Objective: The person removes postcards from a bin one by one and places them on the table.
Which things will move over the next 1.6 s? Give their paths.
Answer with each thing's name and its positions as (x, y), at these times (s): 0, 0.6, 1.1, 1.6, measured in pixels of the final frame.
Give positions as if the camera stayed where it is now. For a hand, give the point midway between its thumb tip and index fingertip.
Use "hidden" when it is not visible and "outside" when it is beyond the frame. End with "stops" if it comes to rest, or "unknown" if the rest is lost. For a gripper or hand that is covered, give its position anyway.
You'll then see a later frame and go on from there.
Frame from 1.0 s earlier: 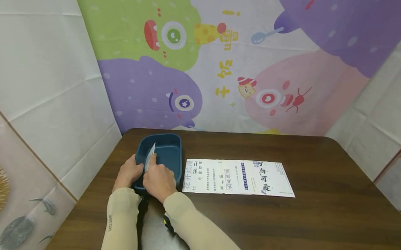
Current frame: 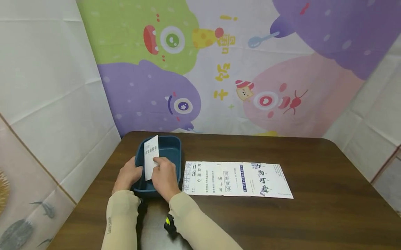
white postcard with green Chinese text: (151, 157) (151, 164) (165, 160) (184, 153)
right hand: (155, 160) (158, 157) (177, 153) (192, 147)

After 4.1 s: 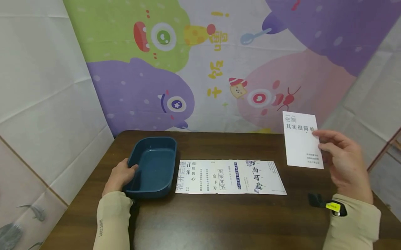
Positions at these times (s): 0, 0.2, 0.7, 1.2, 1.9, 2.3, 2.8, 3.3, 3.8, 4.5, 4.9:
white postcard with green Chinese text: (302, 140) (300, 141) (290, 150) (288, 156) (285, 162) (282, 167) (279, 171) stops
right hand: (307, 136) (305, 137) (296, 143) (292, 149) (287, 155) (286, 158) (282, 162) stops

